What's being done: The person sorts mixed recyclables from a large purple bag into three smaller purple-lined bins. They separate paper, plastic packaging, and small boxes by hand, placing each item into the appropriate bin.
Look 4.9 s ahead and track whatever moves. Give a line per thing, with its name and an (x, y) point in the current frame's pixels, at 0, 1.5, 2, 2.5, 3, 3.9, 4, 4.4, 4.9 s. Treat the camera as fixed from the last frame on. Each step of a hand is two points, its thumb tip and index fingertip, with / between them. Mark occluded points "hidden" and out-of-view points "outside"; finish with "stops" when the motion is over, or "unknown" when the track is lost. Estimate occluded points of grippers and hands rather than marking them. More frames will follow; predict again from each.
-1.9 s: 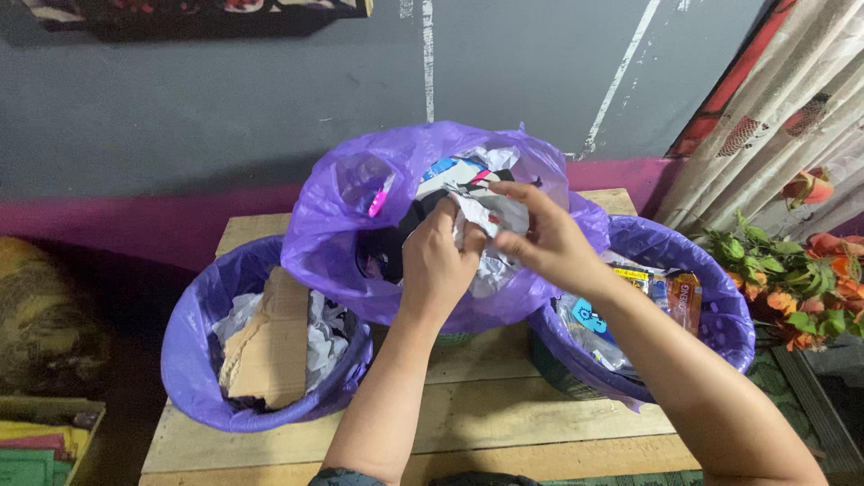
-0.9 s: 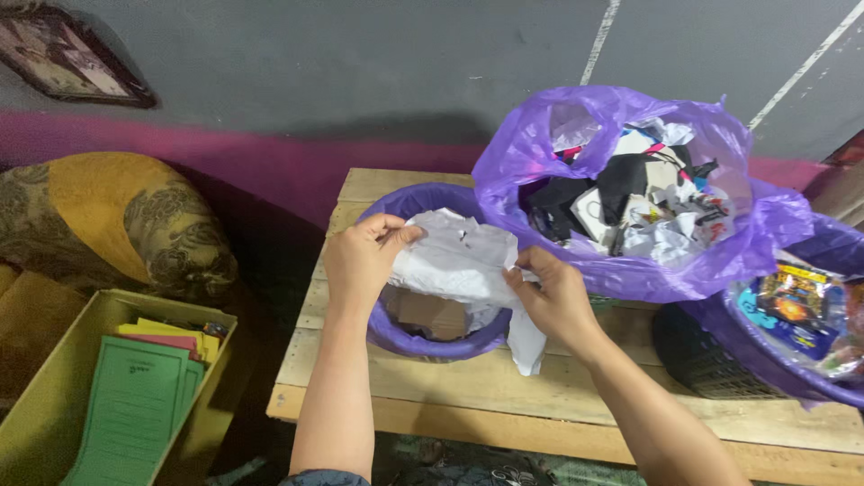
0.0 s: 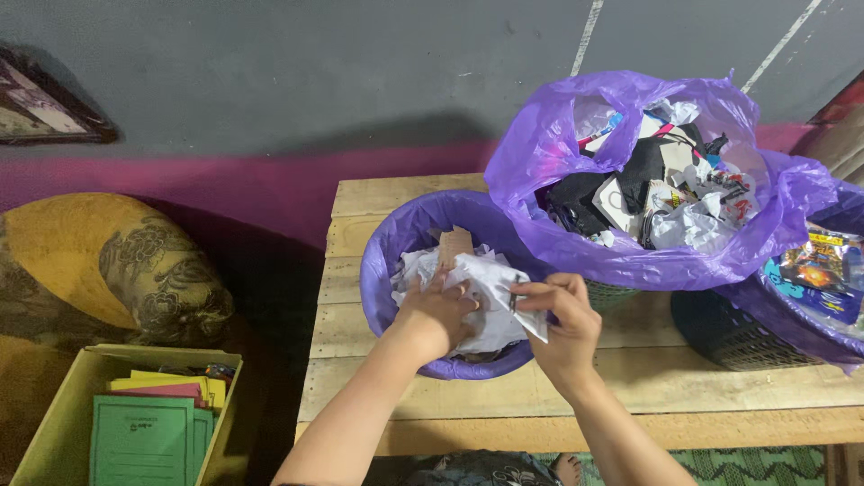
white paper sheet with a small red mark: (489, 300) (481, 293) (459, 303) stops
crumpled paper with red and black print: (725, 193) (725, 193) (725, 193) (724, 189) (698, 191) (693, 245) (652, 271) (516, 294) (467, 287)
left hand: (470, 333)/(472, 306) (484, 285)/(485, 276) (686, 305)/(699, 269) (691, 288)/(698, 264) (704, 282)/(692, 250) (737, 272)/(693, 217) (664, 278)/(642, 253) (499, 291)/(485, 280) (417, 300)/(438, 281)
right hand: (514, 307)/(524, 305) (513, 307)/(511, 291) (720, 252)/(714, 230) (743, 224)/(748, 200) (722, 213)/(704, 183) (716, 261)/(700, 239) (677, 273)/(677, 265) (550, 285)/(550, 284) (507, 293)/(503, 300)

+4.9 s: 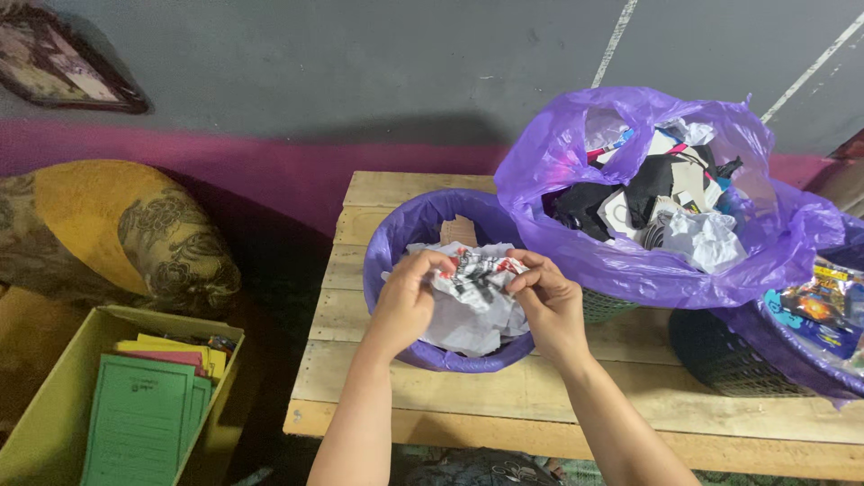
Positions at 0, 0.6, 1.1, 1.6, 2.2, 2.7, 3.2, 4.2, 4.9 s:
crumpled paper with red and black print: (475, 277) (475, 280) (474, 289) (472, 291) (464, 279) (465, 295) (472, 294) (443, 286) (443, 286)
crumpled white lined paper sheet: (702, 239) (702, 239) (702, 239) (702, 239) (702, 239) (702, 239) (702, 239) (686, 242) (726, 209)
left hand: (426, 284)/(448, 266) (439, 327)/(453, 239) (440, 278)/(444, 261) (443, 289)/(461, 281) (443, 298)/(449, 281) (441, 346)/(449, 329) (461, 290)/(464, 287) (647, 288)/(643, 276) (716, 256)/(742, 187)
right hand: (514, 286)/(510, 292) (507, 295)/(507, 286) (494, 287)/(496, 264) (501, 297)/(494, 273) (476, 310)/(470, 294) (488, 354)/(474, 322) (487, 292)/(494, 289) (701, 282)/(683, 213) (762, 204)/(748, 194)

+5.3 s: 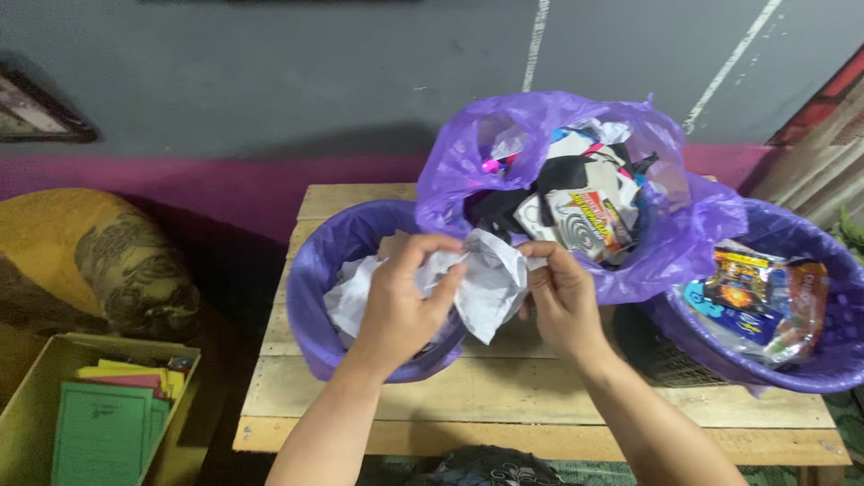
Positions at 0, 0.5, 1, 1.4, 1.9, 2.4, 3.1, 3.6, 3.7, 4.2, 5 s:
crumpled white lined paper sheet: (483, 281) (401, 301) (371, 304) (364, 302) (372, 295) (367, 288) (385, 287) (368, 278) stops
mosquito coil carton piece with spiral print: (586, 223) (586, 223) (586, 223) (586, 223) (586, 223) (586, 223) (586, 223) (586, 223) (586, 223) (578, 220) (620, 190)
left hand: (460, 272)/(452, 251) (321, 324)/(333, 335) (351, 280)/(354, 251) (351, 288)/(359, 252) (316, 267)/(324, 241) (303, 281)/(336, 287) (357, 314)/(361, 313) (439, 313)/(441, 270) (470, 310)/(477, 270) (535, 304)/(551, 273) (549, 310)/(552, 268)
right hand: (530, 265)/(518, 257) (479, 279)/(476, 276) (462, 288)/(439, 288) (397, 307)/(404, 276) (446, 283)/(439, 271) (420, 324)/(393, 313) (399, 326)/(398, 319) (467, 303)/(459, 286) (518, 285)/(520, 272) (567, 249)/(615, 194) (628, 202)/(642, 189)

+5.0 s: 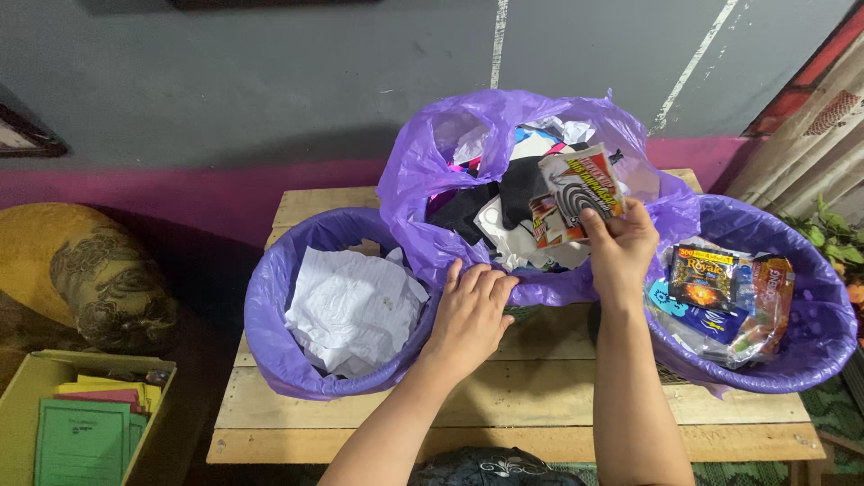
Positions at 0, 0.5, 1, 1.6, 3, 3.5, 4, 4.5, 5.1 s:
mosquito coil carton piece with spiral print: (578, 197) (538, 219) (344, 298) (321, 318) (345, 328) stops
Vape carton piece with grey back: hidden hidden (535, 235) (535, 235) (568, 224) (571, 215) (525, 249) (378, 296) (354, 316)
left hand: (510, 319)/(511, 278) (489, 303)/(446, 239) (296, 310)/(306, 295) (317, 316)/(315, 291) (562, 275)/(549, 275) (554, 274)/(540, 275) (518, 271)/(496, 243) (319, 299)/(313, 279) (326, 319)/(332, 293)
right hand: (587, 209)/(600, 195) (556, 234)/(565, 218) (403, 294)/(397, 286) (369, 308)/(361, 293) (573, 250)/(574, 186) (585, 221)/(600, 218) (533, 257)/(534, 243) (405, 306)/(412, 302) (379, 335)/(362, 321)

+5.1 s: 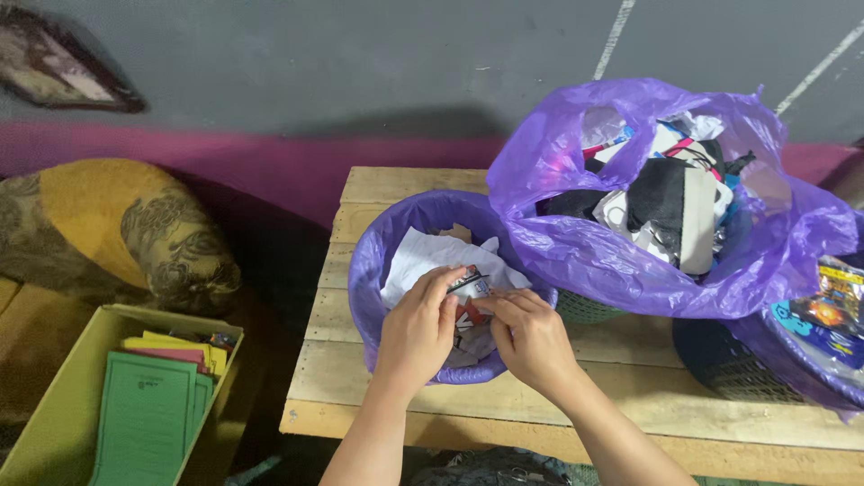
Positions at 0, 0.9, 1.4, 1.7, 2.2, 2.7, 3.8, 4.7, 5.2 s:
Vape carton piece with grey back: (470, 296) (466, 271) stops
black fabric mask: (656, 194) (656, 170) (630, 199) (657, 176) (699, 150) (548, 208) (466, 263) (454, 289) (460, 292)
flattened white box with gold seal: (698, 220) (691, 207) (672, 221) (701, 212) (718, 219) (585, 263) (441, 320) (377, 225) (437, 313)
left hand: (453, 295)/(459, 269) (684, 218)/(714, 193) (644, 221)/(643, 160) (672, 197)/(656, 145) (682, 217)/(654, 163) (545, 275)/(492, 195) (434, 275)/(429, 269) (346, 235)/(327, 203) (423, 266)/(429, 247)
right hand: (498, 317)/(481, 301) (695, 214)/(704, 170) (653, 226)/(692, 168) (696, 188)/(697, 174) (751, 179)/(769, 161) (602, 231)/(607, 224) (489, 288)/(501, 264) (496, 283)/(493, 260) (457, 299)/(454, 278)

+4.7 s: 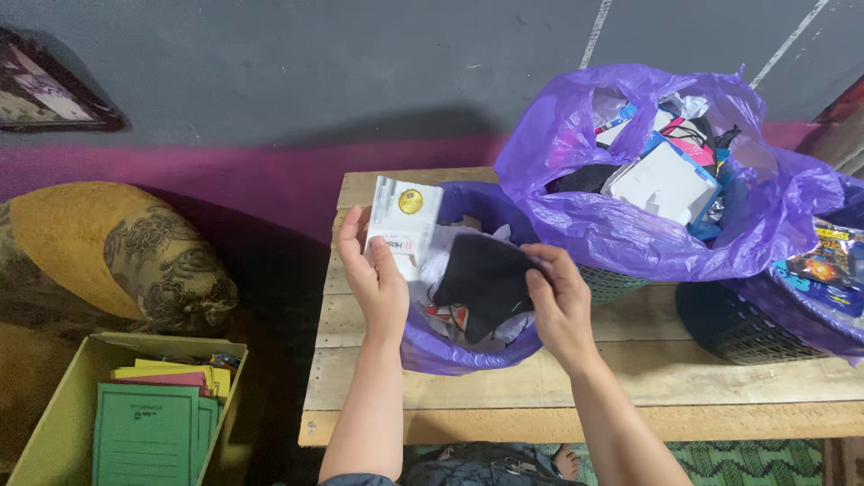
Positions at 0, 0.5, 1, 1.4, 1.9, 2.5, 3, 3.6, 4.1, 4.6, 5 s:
black fabric mask: (486, 281) (496, 282) (518, 277) (518, 277) (518, 277) (518, 277) (518, 277) (518, 277) (518, 277) hidden hidden
flattened white box with gold seal: (402, 225) (469, 306) (471, 307) (471, 307) (471, 307) (471, 307) (471, 307) (471, 307) (471, 307) hidden hidden
small crumpled white paper: (689, 107) (689, 107) (689, 107) (689, 107) (689, 107) (689, 107) (654, 104) (732, 106) (702, 196) (541, 268) (497, 266)
left hand: (380, 235)/(359, 205) (458, 259)/(462, 241) (543, 356)/(528, 303) (508, 338)/(524, 307) (595, 303)/(603, 271) (654, 155)/(653, 131) (625, 138)/(628, 100) (694, 141)/(675, 99) (676, 199)/(649, 203) (528, 260)/(505, 278) (509, 304)/(468, 246)
right hand: (529, 269)/(525, 247) (497, 288)/(494, 267) (549, 292)/(549, 287) (545, 282)/(534, 279) (617, 275)/(613, 261) (721, 164)/(716, 135) (666, 121)/(663, 103) (743, 117)/(737, 105) (684, 235)/(728, 166) (551, 281)/(554, 276) (498, 286)/(502, 284)

